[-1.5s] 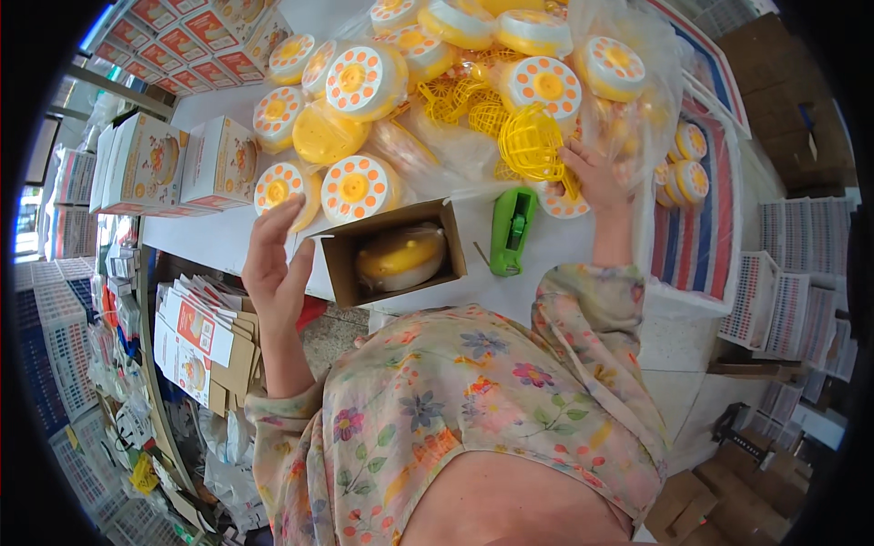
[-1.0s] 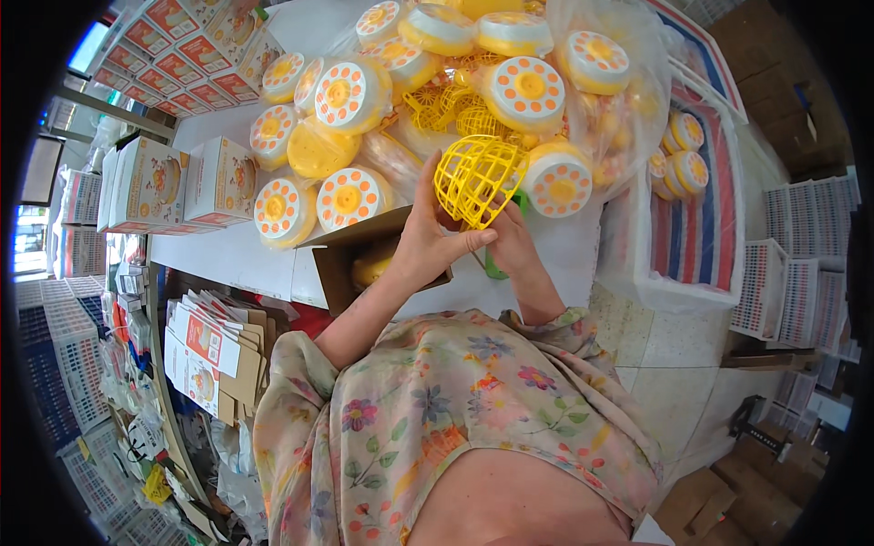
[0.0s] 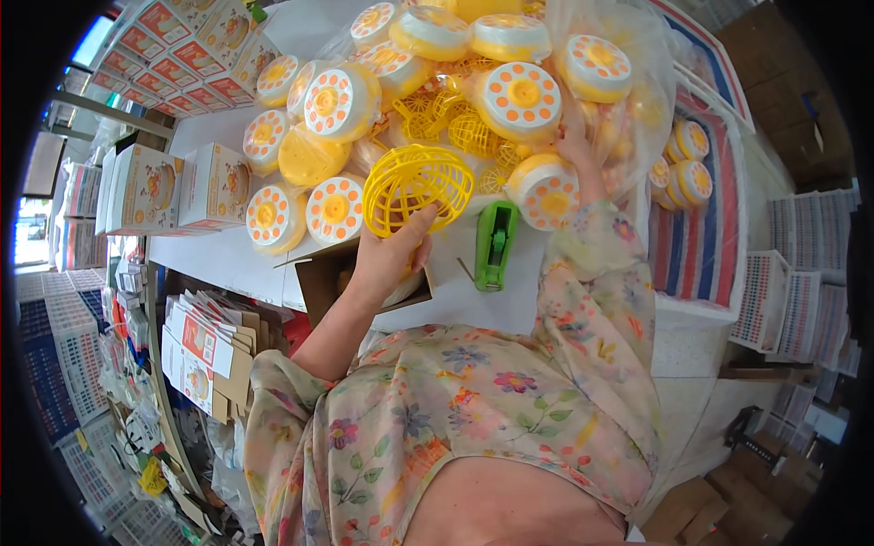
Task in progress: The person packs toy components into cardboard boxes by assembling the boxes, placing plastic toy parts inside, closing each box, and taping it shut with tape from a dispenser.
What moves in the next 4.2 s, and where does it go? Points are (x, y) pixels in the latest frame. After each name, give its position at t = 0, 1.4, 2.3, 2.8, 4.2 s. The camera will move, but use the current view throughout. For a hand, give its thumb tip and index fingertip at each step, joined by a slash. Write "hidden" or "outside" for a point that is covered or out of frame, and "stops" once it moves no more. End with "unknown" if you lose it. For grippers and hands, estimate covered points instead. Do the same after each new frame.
printed cardboard toy box: (358, 280) (361, 296) (364, 240) (371, 249) (348, 284)
yellow plastic mesh scoop: (417, 191) (272, 329) (321, 339) (383, 310) (408, 278)
clear bag of small toy parts: hidden (325, 255) (319, 302) hidden (349, 308)
round yellow and white toy base: (396, 287) (396, 287) (366, 241) (379, 246) (333, 293)
left hand: (431, 206)/(429, 193) (300, 335)/(279, 291) (285, 337)/(300, 310) (341, 317)/(355, 295) (319, 295)/(304, 265)
right hand: (554, 129)/(556, 120) (375, 292)/(367, 268) (381, 260)/(374, 251) (388, 287)/(369, 271) (405, 284)/(385, 264)

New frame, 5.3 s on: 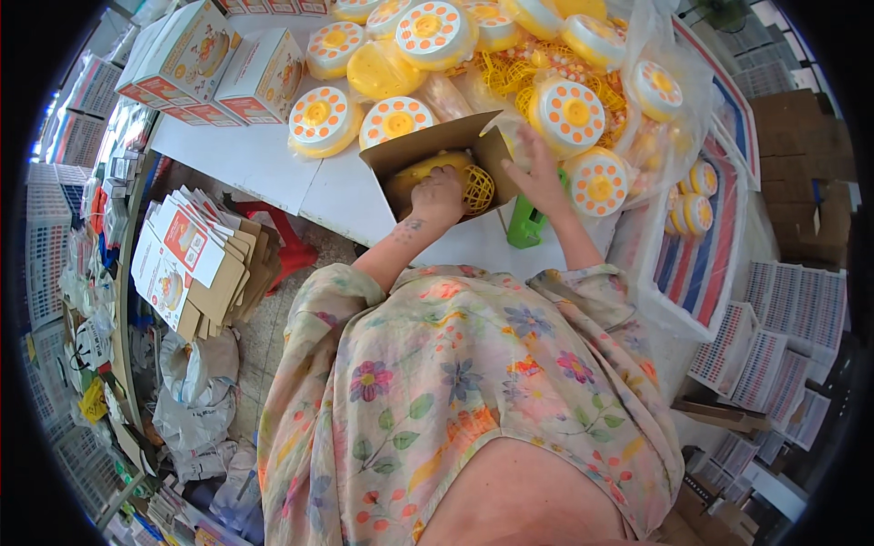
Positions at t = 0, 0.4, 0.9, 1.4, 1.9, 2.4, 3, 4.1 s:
printed cardboard toy box: (440, 169) (446, 172) (436, 169) (427, 179) (441, 192) (437, 192) (435, 192) (440, 179)
yellow plastic mesh scoop: (474, 190) (470, 187) (470, 196) (455, 206) hidden hidden hidden hidden
left hand: (465, 209)/(446, 179) (463, 195)/(453, 166) (457, 192)/(467, 170) (398, 198)/(361, 164) (387, 207)/(396, 182) (419, 235)/(417, 170) (434, 237)/(436, 192) (444, 221)/(464, 201)
right hand: (506, 163)/(508, 139) (510, 162)/(508, 151) (498, 159)/(489, 143) (467, 186)/(489, 148) (494, 177)/(490, 135) (477, 222)/(446, 174) (470, 236)/(461, 203) (527, 248)/(520, 254)

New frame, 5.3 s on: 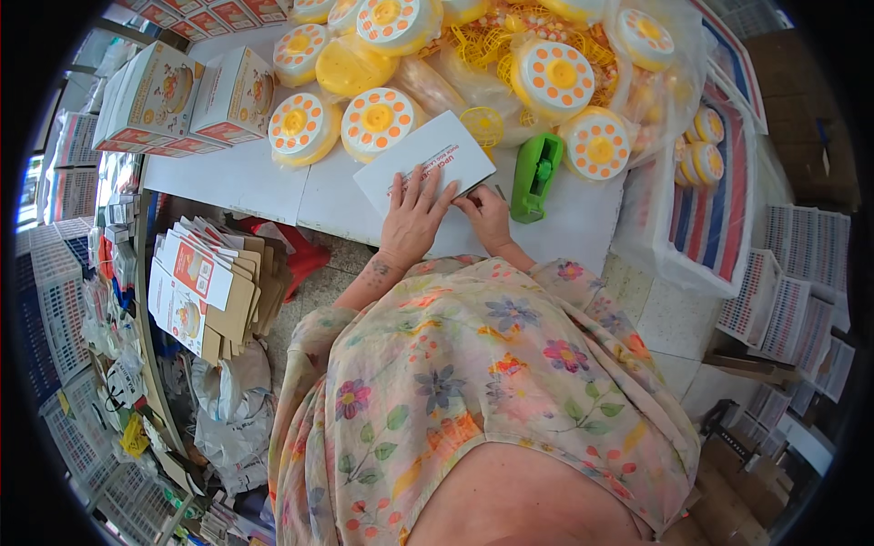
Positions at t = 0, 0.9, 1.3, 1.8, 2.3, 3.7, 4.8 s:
printed cardboard toy box: (425, 168) (293, 123) (168, 84) (181, 86) stops
printed cardboard toy box: (191, 287) (191, 287) (191, 287) (191, 287) (212, 291) (288, 197) (403, 198)
left hand: (440, 212)/(452, 182) (262, 197)/(209, 166) (160, 118)/(125, 129) (195, 232)/(167, 236) (224, 334)/(221, 358) (233, 230)/(194, 219) (336, 202)/(332, 181)
right hand: (457, 200)/(465, 198) (367, 116)/(376, 74) (205, 51)/(223, 18) (257, 135)/(262, 118) (317, 206)/(318, 202) (437, 184)/(421, 171) (456, 182)/(454, 143)

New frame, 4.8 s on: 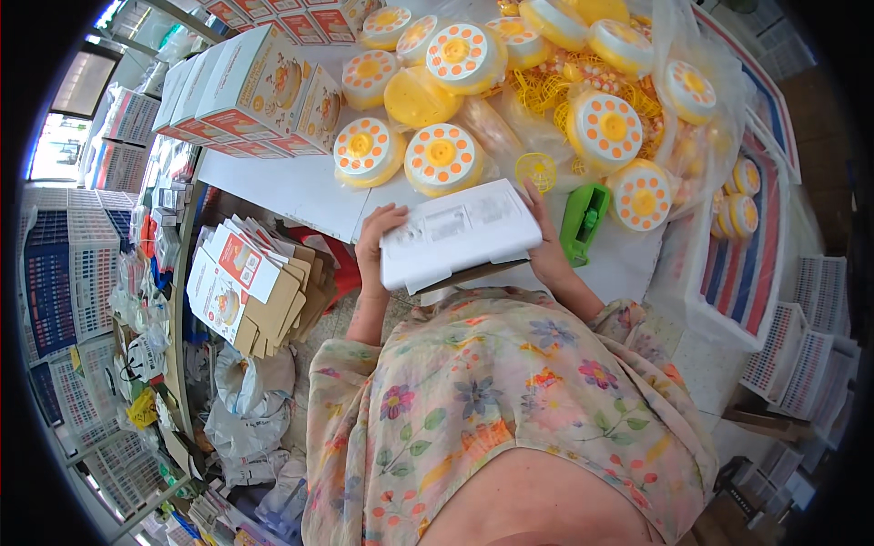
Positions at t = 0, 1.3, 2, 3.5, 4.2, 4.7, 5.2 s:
printed cardboard toy box: (459, 236) (460, 230) (486, 213) (492, 203) stops
left hand: (398, 233)/(397, 213) (444, 297)/(454, 259) (468, 273)/(477, 241) (499, 251)/(508, 224) stops
right hand: (511, 228)/(512, 191) (510, 259)/(486, 234) (543, 200)/(534, 198) (578, 223)/(580, 218) (569, 271)/(563, 278) (518, 246)/(517, 251) (512, 237)/(517, 237)

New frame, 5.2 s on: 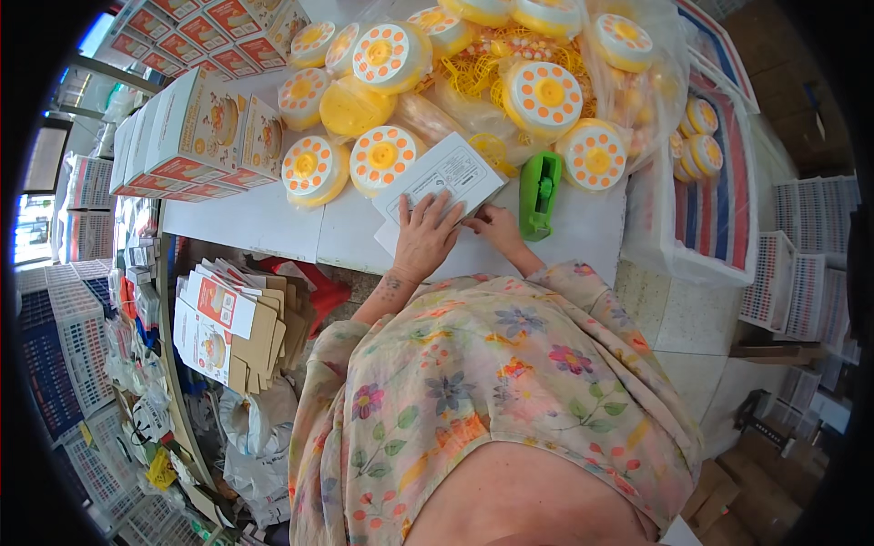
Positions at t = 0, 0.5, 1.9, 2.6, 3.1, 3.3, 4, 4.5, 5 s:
printed cardboard toy box: (438, 186) (440, 221) (402, 209) (411, 205) (400, 191) (422, 217) (416, 221) (413, 220) (413, 211)
round yellow and white toy base: (544, 97) (544, 97) (536, 98) (494, 130) (420, 231) (417, 222) (423, 209) stops
clear bag of small toy parts: hidden hidden hidden (571, 95) (571, 95) (571, 95) (566, 98) (581, 84) (437, 240)
left hand: (453, 232)/(458, 205) (360, 208)/(385, 207) (415, 267)/(414, 256) (417, 261)/(420, 248) (425, 270)/(423, 249) (436, 278)/(430, 250) (429, 272)/(428, 239) (435, 268)/(421, 238) (434, 276)/(423, 245)
right hand: (469, 221)/(474, 220) (502, 193)/(496, 209) (568, 94)/(586, 87) (509, 122)/(535, 93) (480, 245)/(449, 178) (436, 247)/(398, 222) (559, 112)/(562, 89) (590, 105)/(595, 84) (461, 246)/(431, 234)

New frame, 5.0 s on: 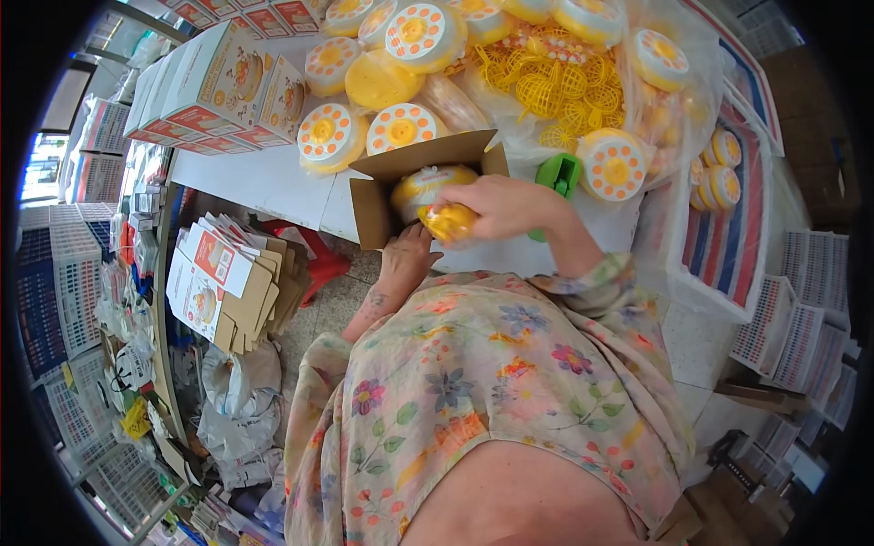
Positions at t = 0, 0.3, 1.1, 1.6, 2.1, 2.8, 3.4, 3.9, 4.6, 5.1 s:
printed cardboard toy box: (426, 191) (434, 189) (428, 197) (429, 194) (429, 188) (434, 195) (436, 191) (444, 204) (446, 205) (439, 205)
clear bag of small toy parts: (448, 221) (408, 225) hidden hidden hidden (408, 237) hidden hidden hidden hidden
yellow plastic mesh scoop: (538, 94) (538, 94) (538, 94) (538, 91) (553, 166) (466, 214) (465, 220) hidden hidden hidden
left hand: (436, 260)/(430, 227) (416, 242)/(409, 207) (413, 239)/(417, 231) (420, 242)/(422, 226) (423, 216)/(423, 197) (340, 220)/(337, 204) (409, 215)/(378, 192) (379, 212)/(394, 187) (426, 251)/(431, 187) (439, 252)/(439, 203)
right hand: (470, 233)/(442, 215) (428, 220)/(414, 209) (543, 121)/(536, 113) (542, 109)/(548, 109) (585, 156)/(568, 138) (465, 213)/(454, 201) (485, 193)/(496, 168) (494, 190)/(496, 159) (484, 235)/(452, 184) (485, 241)/(470, 204)

